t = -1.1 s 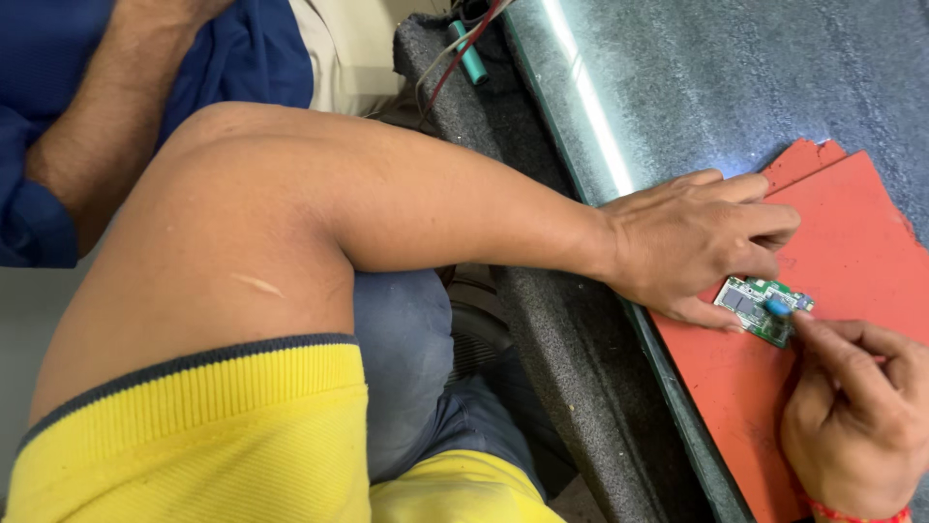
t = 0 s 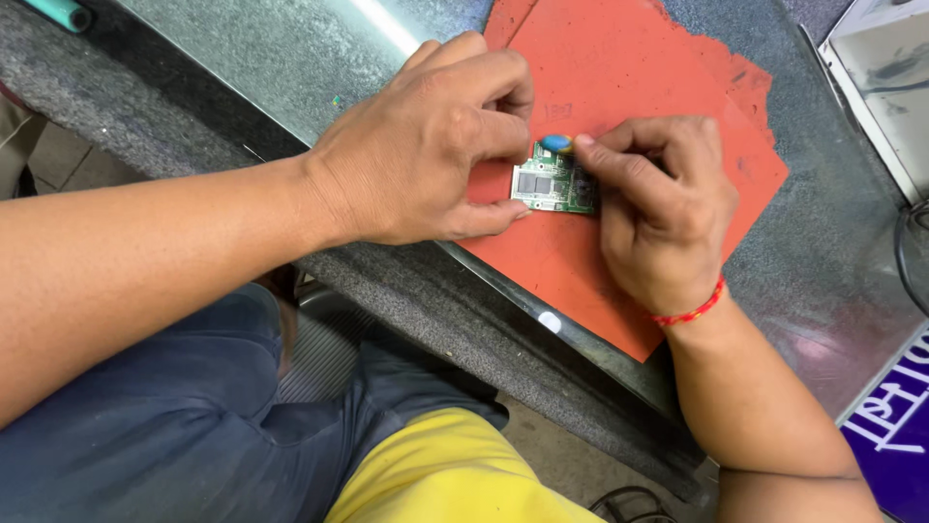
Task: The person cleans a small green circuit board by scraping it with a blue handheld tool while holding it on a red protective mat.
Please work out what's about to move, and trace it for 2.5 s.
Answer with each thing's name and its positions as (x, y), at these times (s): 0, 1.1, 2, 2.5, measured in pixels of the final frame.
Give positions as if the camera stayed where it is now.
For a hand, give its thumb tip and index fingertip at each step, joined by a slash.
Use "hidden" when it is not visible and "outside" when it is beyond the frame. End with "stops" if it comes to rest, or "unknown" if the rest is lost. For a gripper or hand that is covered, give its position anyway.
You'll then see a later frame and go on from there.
small blue-headed cleaning brush tool: (566, 145) (547, 147) (570, 168) (615, 143)
left hand: (506, 218)/(496, 169) (494, 202)/(482, 163) (498, 210)/(489, 170) (490, 201)/(489, 159)
right hand: (601, 178)/(569, 161) (588, 152)/(568, 152) (609, 178)/(592, 181) (647, 158)/(625, 153)

